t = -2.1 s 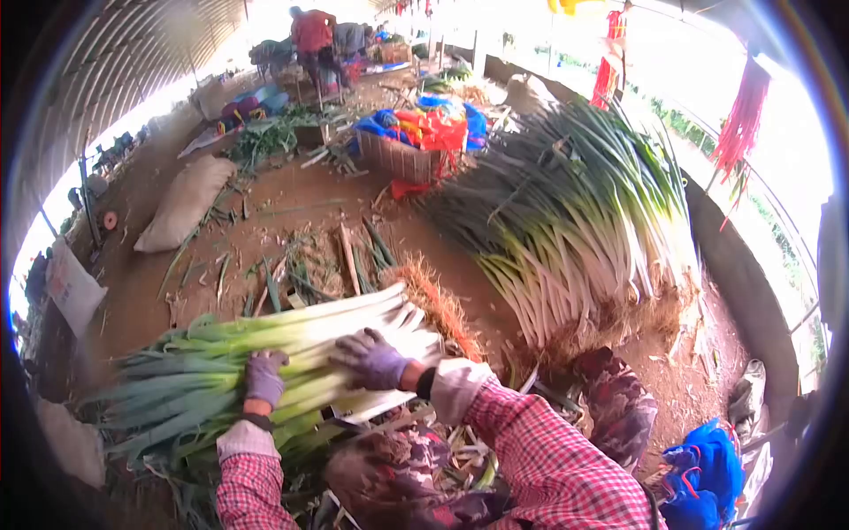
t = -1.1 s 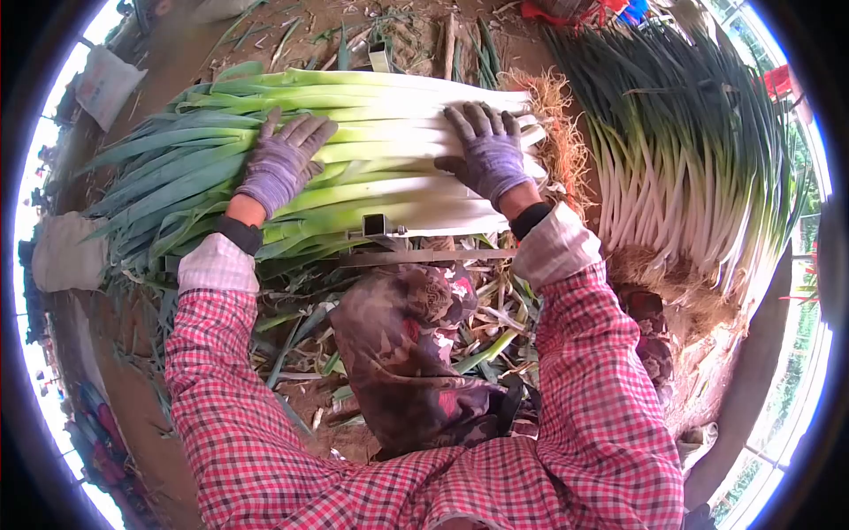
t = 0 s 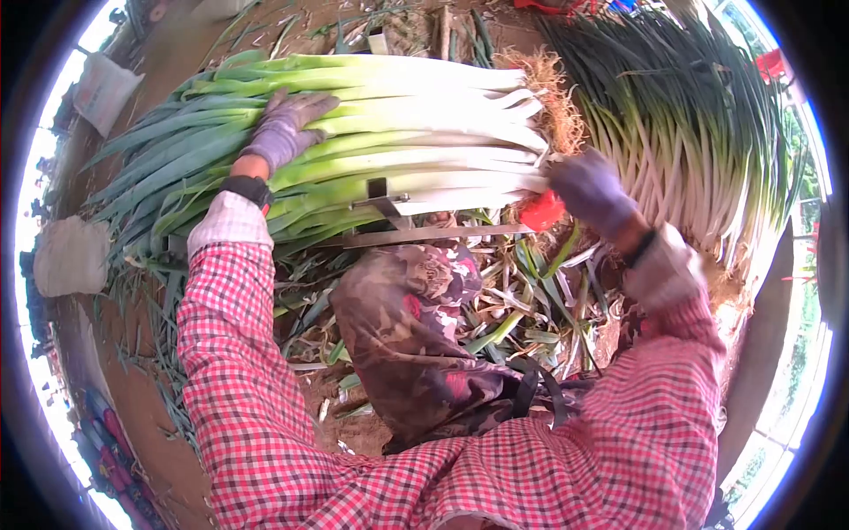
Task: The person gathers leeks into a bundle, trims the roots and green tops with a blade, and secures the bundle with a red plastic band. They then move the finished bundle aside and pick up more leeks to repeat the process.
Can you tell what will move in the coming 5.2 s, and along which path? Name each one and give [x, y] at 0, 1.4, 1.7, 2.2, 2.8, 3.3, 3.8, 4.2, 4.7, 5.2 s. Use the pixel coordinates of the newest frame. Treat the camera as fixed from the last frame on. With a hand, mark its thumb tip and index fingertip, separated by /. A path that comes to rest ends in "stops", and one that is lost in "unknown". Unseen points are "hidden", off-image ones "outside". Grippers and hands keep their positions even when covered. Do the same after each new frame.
long leek with white stalk and green leaves: hidden [757, 201] [785, 268] [742, 338] [264, 128] [327, 146] [333, 166] [333, 153] [317, 177] [326, 165]
left hand: [320, 135]/[334, 101] [603, 283]/[618, 260] [651, 303]/[682, 268] [724, 294]/[748, 294] [219, 164]/[227, 108] [313, 189]/[322, 144] [309, 181]/[322, 146] [305, 160]/[319, 130] [302, 163]/[312, 141] [303, 172]/[312, 152]
right hand: [563, 183]/[557, 182] [732, 269]/[730, 273] [722, 375]/[718, 363] outside/[672, 501] [504, 130]/[502, 100] [494, 158]/[493, 124] [494, 163]/[492, 128] [490, 160]/[489, 127] [490, 162]/[493, 126] [504, 158]/[505, 132]

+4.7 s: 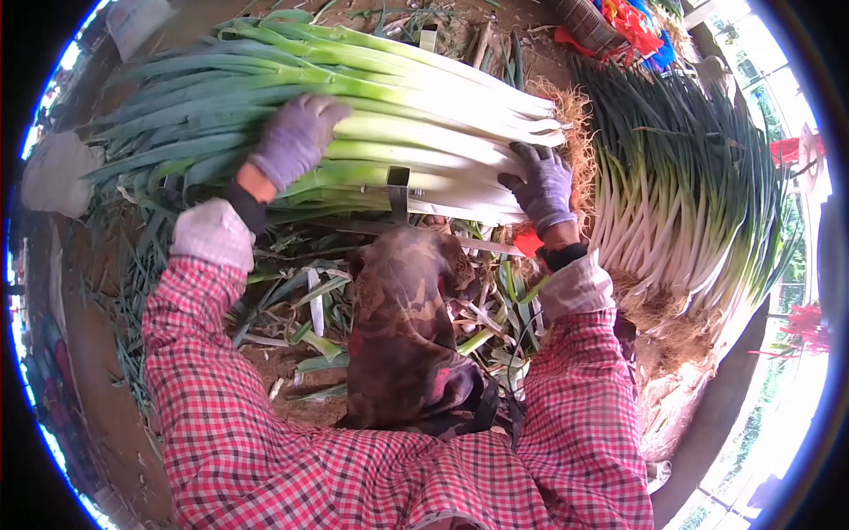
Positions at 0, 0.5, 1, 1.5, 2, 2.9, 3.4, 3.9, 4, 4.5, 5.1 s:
long leek with white stalk and green leaves: [338, 148] [353, 138] [363, 127] hidden hidden hidden hidden hidden hidden hidden hidden
left hand: [328, 130]/[344, 112] [329, 138]/[344, 121] [332, 126]/[346, 108] [304, 150]/[302, 111] [270, 99]/[282, 81] [286, 131]/[296, 102] [301, 127]/[307, 90] [302, 138]/[313, 83] [299, 140]/[319, 80] [338, 107]/[350, 59] [312, 101]/[321, 83]
right hand: [504, 177]/[516, 145] [519, 177]/[526, 154] [510, 167]/[522, 139] [493, 172]/[506, 128] [492, 176]/[505, 132] [491, 186]/[521, 133] [493, 171]/[512, 129] [491, 168]/[512, 127] [492, 170]/[512, 127] [492, 174]/[513, 131] [492, 178]/[511, 138]

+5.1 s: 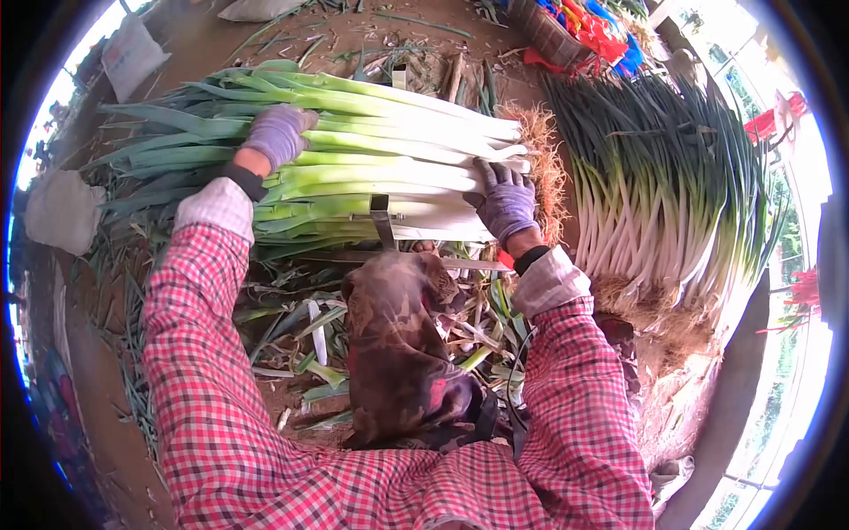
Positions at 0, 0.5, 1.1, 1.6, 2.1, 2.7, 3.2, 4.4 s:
left hand: [303, 143]/[309, 126] [313, 195]/[317, 146] [323, 194]/[316, 158] [325, 176]/[320, 145] [325, 179]/[343, 128] [321, 171]/[350, 126] [340, 179]/[350, 145] [196, 222]/[209, 222]
right hand: [468, 199]/[481, 160] [437, 194]/[451, 140] [443, 206]/[460, 145] [444, 190]/[460, 137] [447, 184]/[459, 138] [424, 140]/[431, 100] unknown

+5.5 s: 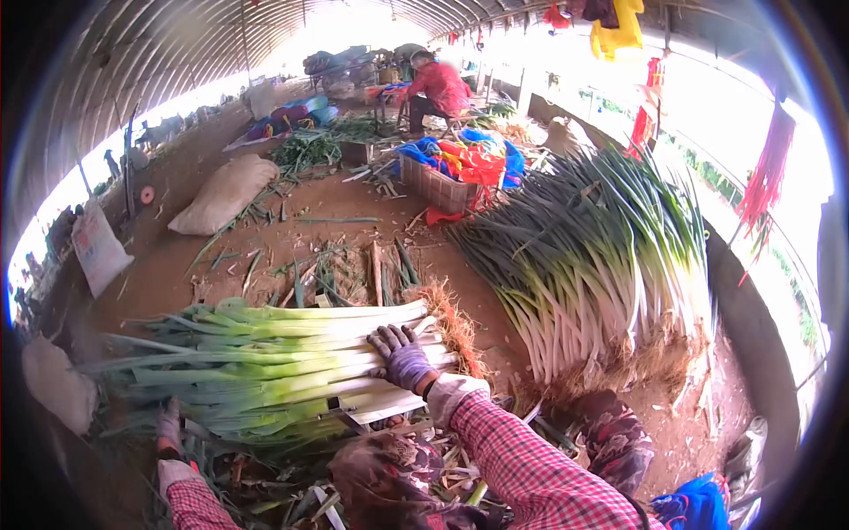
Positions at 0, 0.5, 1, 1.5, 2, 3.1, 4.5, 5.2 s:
left hand: [172, 394]/[173, 399] [182, 401]/[180, 402] [168, 409]/[169, 404] [216, 455]/[210, 448] [459, 401]/[458, 397] [518, 441]/[517, 434] [490, 431]/[487, 421] [495, 426]/[491, 418]
right hand: [370, 370]/[373, 334] [371, 373]/[370, 334] [371, 370]/[372, 333] [375, 370]/[375, 335] [532, 430]/[524, 421] [553, 435]/[554, 431] [527, 367]/[523, 365] [600, 314]/[604, 302]

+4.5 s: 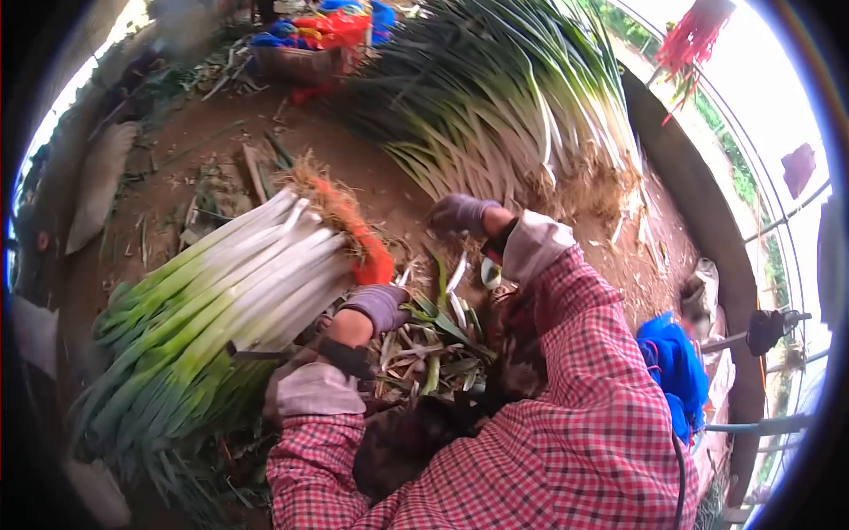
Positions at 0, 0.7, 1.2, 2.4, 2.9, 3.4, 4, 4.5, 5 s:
long leek with white stalk and green leaves: hidden [489, 110] [487, 111] [393, 249] [363, 272] [304, 240] [177, 329] [156, 367] [199, 364]
left hand: [409, 315]/[404, 302] [415, 305]/[409, 295] [416, 301]/[411, 294] [401, 234]/[406, 208] [381, 241]/[382, 229] [294, 230]/[287, 222] [171, 326]/[170, 324] [155, 388]/[144, 361] [201, 381]/[187, 353]
right hand: [429, 225]/[425, 224] [507, 149]/[508, 136] [507, 158]/[510, 155] [540, 355]/[504, 335] [492, 442]/[423, 372] [574, 174]/[484, 104] [425, 476]/[378, 403] [276, 280]/[255, 266] [308, 293]/[291, 274]

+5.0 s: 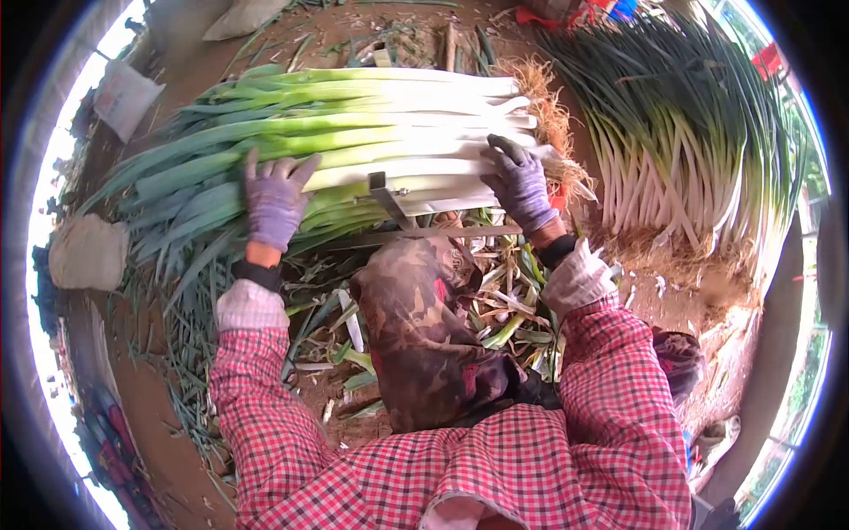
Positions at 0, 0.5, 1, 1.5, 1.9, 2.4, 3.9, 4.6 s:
long leek with white stalk and green leaves: [318, 178] [345, 172] [349, 162] hidden hidden hidden hidden hidden
slender leek with white stalk and green leaves: hidden hidden hidden [636, 170] [600, 170] [589, 161] [341, 173] [350, 179]
left hand: [310, 195]/[318, 158] [318, 185]/[316, 168] [300, 188]/[301, 137] [589, 207]/[606, 187] [586, 261]/[597, 249] [561, 273]/[581, 244] [327, 210]/[325, 163] [329, 183]/[336, 169]
right hand: [485, 182]/[484, 154] [474, 156]/[474, 124] [653, 201]/[658, 188] [649, 250]/[653, 249] [624, 254]/[638, 249] [593, 252]/[591, 255] [513, 157]/[497, 136] [508, 176]/[508, 164]

